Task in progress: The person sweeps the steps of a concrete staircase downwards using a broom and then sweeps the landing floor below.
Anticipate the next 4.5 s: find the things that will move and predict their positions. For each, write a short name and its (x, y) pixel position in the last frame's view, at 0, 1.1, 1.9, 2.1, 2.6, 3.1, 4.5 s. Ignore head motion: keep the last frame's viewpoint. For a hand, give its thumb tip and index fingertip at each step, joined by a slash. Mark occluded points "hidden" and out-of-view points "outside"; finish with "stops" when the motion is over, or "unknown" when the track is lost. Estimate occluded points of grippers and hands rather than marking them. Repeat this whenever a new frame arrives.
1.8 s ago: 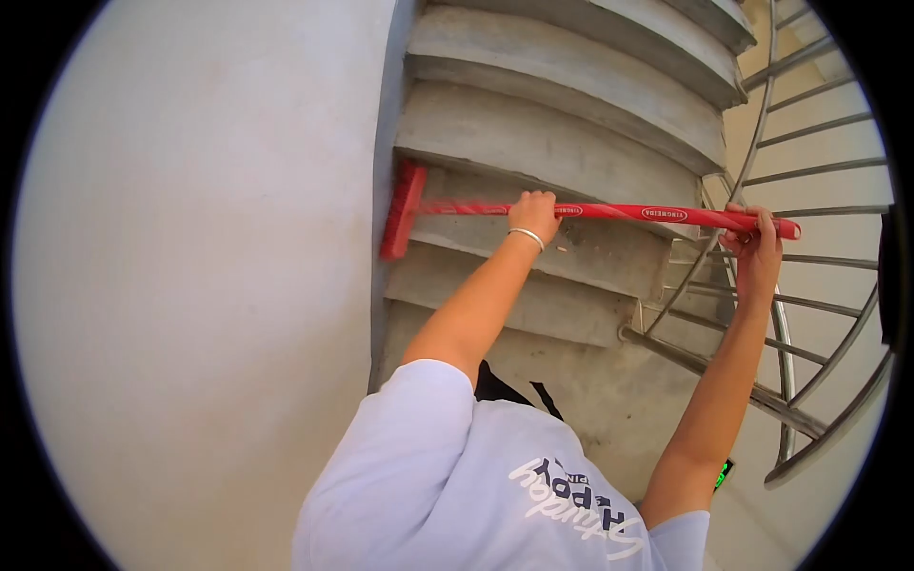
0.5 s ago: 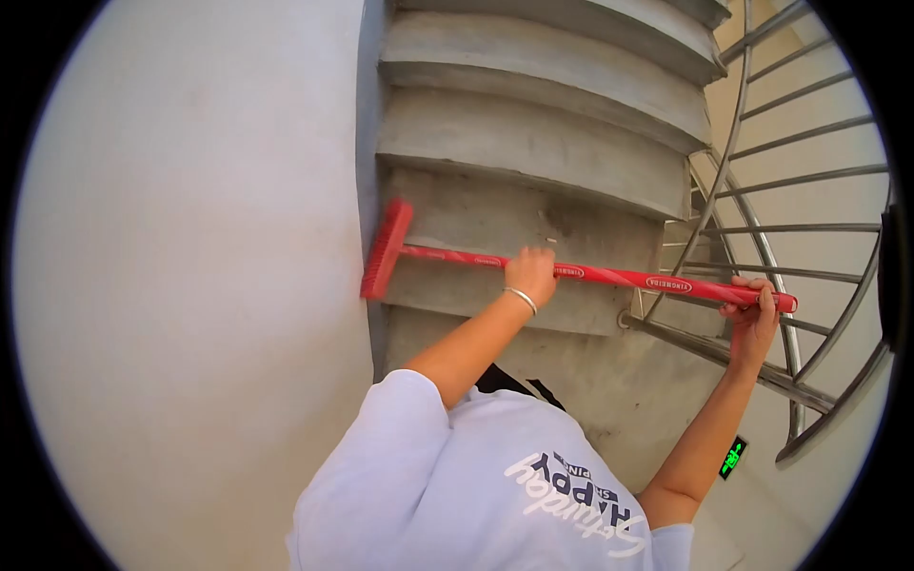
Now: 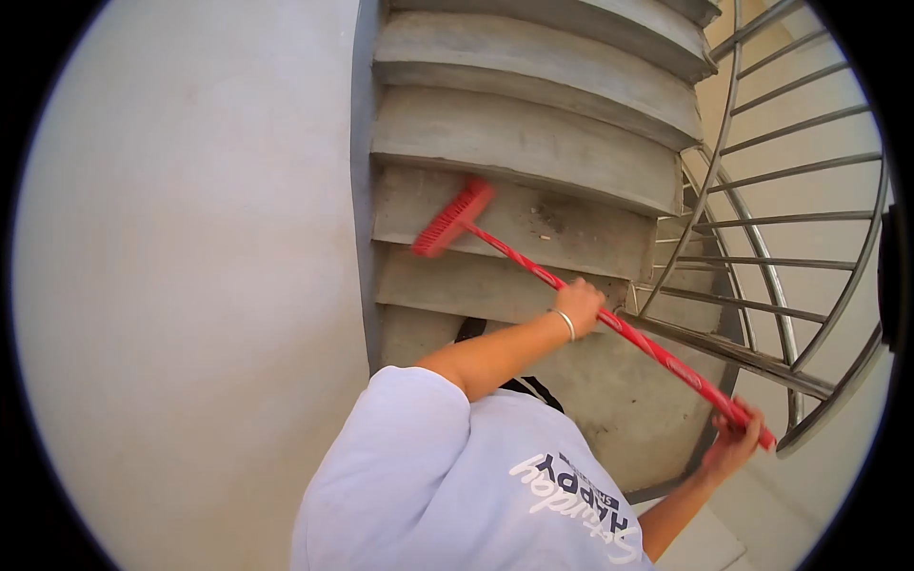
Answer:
red long-handled broom: (553, 281) (634, 377) (630, 384) (649, 366) (669, 369) (659, 382) (659, 373)
left hand: (589, 312)/(589, 303) (625, 396)/(628, 392) (629, 404)/(630, 395) (654, 389)/(650, 380) (655, 407)/(658, 402) (634, 414)/(637, 410) (634, 408)/(636, 404)
right hand: (757, 417)/(750, 406) (669, 530)/(668, 522) (680, 517)/(678, 509) (699, 492)/(698, 485) (670, 525)/(671, 518) (640, 533)/(641, 524) (633, 527)/(635, 518)

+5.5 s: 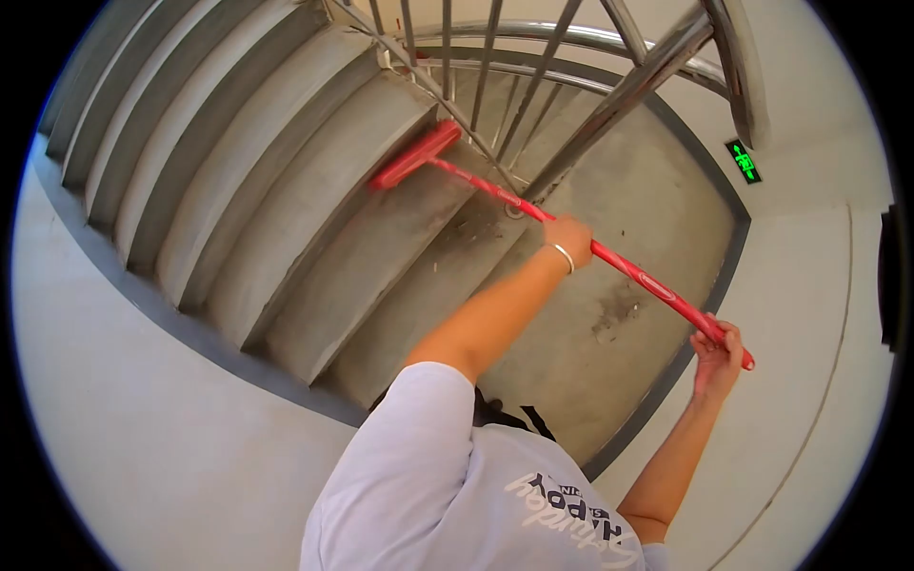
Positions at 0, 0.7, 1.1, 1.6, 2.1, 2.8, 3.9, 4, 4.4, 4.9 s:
red long-handled broom: (537, 213) (488, 269) (577, 322) (551, 268) (578, 333) (490, 355) (439, 369) (478, 366) (495, 368) (337, 438)
left hand: (583, 250)/(579, 243) (533, 296)/(531, 289) (601, 347)/(598, 340) (565, 294)/(565, 287) (598, 369)/(596, 364) (519, 373)/(518, 365) (490, 360)/(488, 355) (530, 368)/(526, 362) (555, 388)/(553, 378) (384, 425)/(384, 420)
right hand: (728, 330)/(720, 321) (674, 370)/(668, 360) (715, 423)/(710, 412) (680, 382)/(672, 372) (695, 461)/(691, 449) (637, 444)/(632, 433) (631, 421)/(623, 407) (666, 441)/(659, 427) (700, 465)/(689, 454) (470, 543)/(449, 533)

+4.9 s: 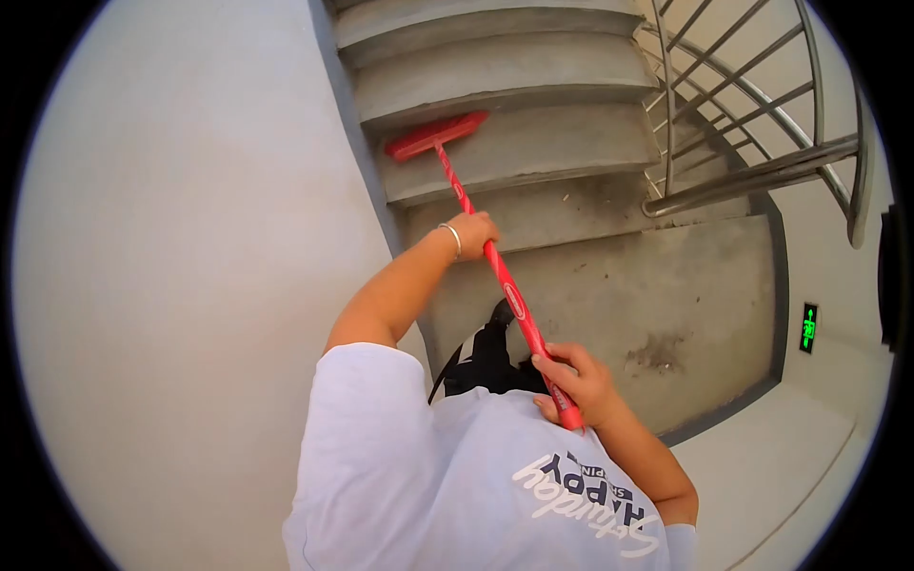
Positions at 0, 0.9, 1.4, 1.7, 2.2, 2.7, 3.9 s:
red long-handled broom: (467, 206) (395, 299) (417, 288) (485, 328) (490, 332) (559, 356) (479, 209)
left hand: (483, 251)/(487, 246) (442, 280)/(435, 282) (478, 280)/(462, 280) (562, 324)/(541, 325) (548, 329)/(534, 331) (624, 357)/(613, 354) (532, 218)/(524, 221)
right hand: (538, 399)/(541, 362) (459, 443)/(441, 429) (499, 431)/(478, 419) (609, 480)/(591, 475) (591, 474)/(579, 466) (717, 486)/(720, 473) (623, 193)/(616, 186)

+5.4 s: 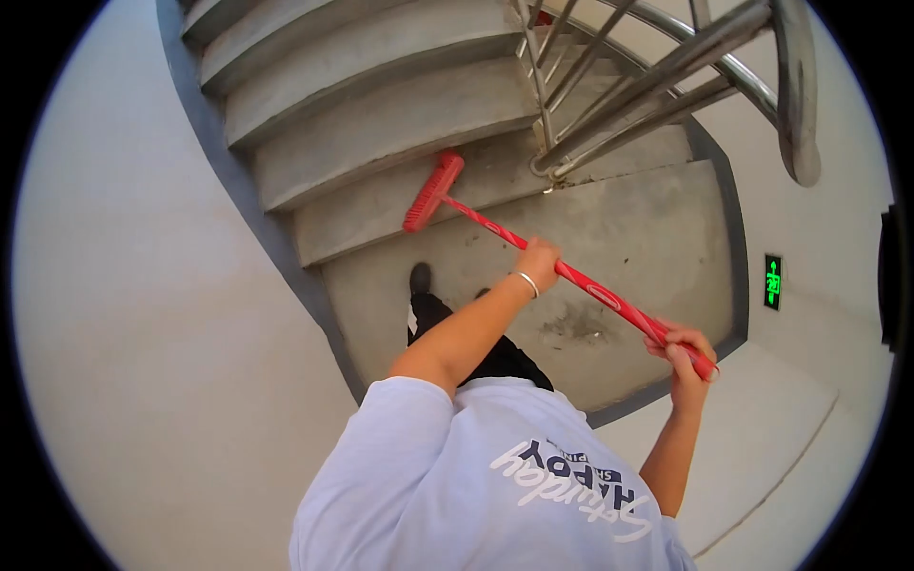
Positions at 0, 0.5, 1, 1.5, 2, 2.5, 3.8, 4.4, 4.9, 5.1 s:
red long-handled broom: (516, 240) (562, 244) (514, 263) (520, 302) (553, 206) (549, 243) (503, 224) (506, 238) (546, 220) (528, 224)
left hand: (552, 270)/(551, 265) (582, 294)/(584, 286) (515, 308)/(517, 304) (530, 358)/(534, 352) (568, 252)/(567, 247) (552, 295)/(552, 289) (511, 277)/(512, 271) (514, 282)/(515, 278) (558, 268)/(560, 262) (549, 268)/(548, 260)
right hand: (671, 347)/(670, 337) (671, 411)/(669, 402) (575, 432)/(574, 425) (568, 521)/(573, 510) (643, 365)/(642, 359) (627, 432)/(622, 426) (566, 399)/(567, 394) (584, 400)/(583, 394) (633, 385)/(629, 381) (645, 364)/(640, 361)

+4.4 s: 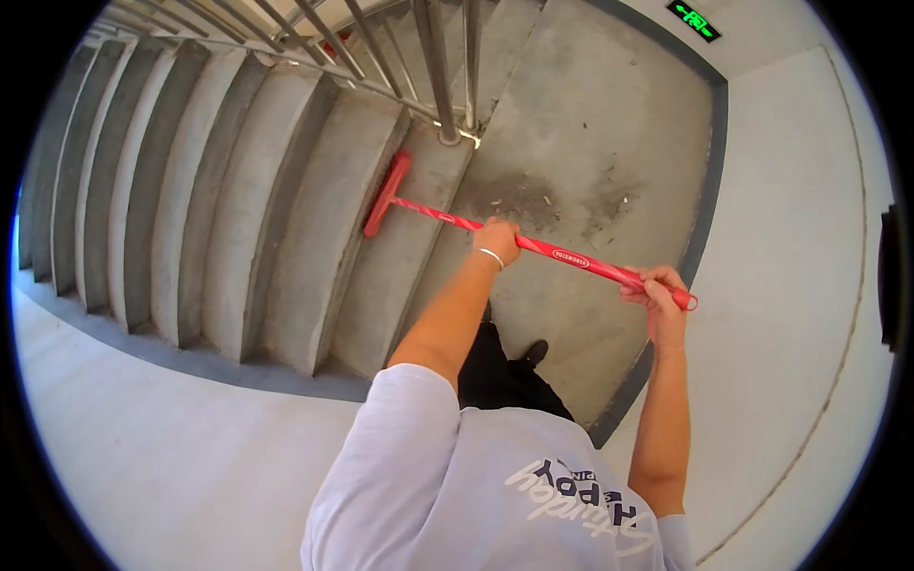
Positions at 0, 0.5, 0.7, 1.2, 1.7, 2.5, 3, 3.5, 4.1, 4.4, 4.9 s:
red long-handled broom: (470, 226) (481, 181) (473, 198) (486, 253) (483, 302) (513, 271) (574, 260) (484, 303) (578, 295) (441, 384) (509, 318)
left hand: (515, 244)/(514, 239) (533, 199)/(530, 193) (527, 206)/(522, 201) (535, 273)/(530, 268) (530, 301)/(526, 295) (552, 283)/(550, 276) (606, 288)/(604, 281) (521, 313)/(518, 308) (621, 294)/(615, 283) (475, 354)/(468, 352) (561, 303)/(557, 297)
right hand: (651, 283)/(646, 278) (676, 231)/(671, 229) (668, 204)/(663, 205) (677, 326)/(671, 319) (680, 328)/(674, 321) (692, 328)/(689, 322) (726, 365)/(726, 358) (658, 377)/(656, 367) (755, 322)/(748, 312) (585, 359)/(575, 353) (682, 361)/(677, 346)

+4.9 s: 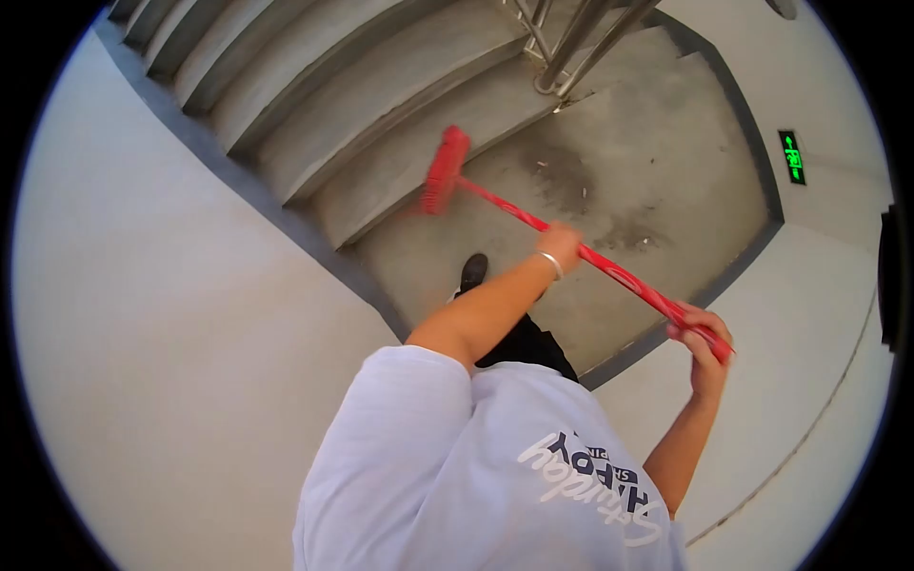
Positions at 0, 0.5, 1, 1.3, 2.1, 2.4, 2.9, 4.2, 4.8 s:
red long-handled broom: (536, 223) (586, 178) (639, 288) (602, 241) (673, 273) (670, 223) (654, 257) (653, 285) (655, 274)
left hand: (574, 253)/(573, 247) (599, 220)/(601, 208) (643, 329)/(643, 320) (601, 269)/(601, 261) (669, 312)/(669, 306) (654, 256)/(661, 252) (636, 296)/(641, 289) (655, 325)/(657, 318) (643, 307)/(643, 302)
right hand: (688, 334)/(689, 319) (670, 316)/(671, 307) (712, 407)/(714, 400) (681, 333)/(683, 327) (729, 381)/(731, 377) (693, 330)/(693, 318) (688, 366)/(690, 356) (714, 392)/(716, 381) (697, 369)/(695, 360)

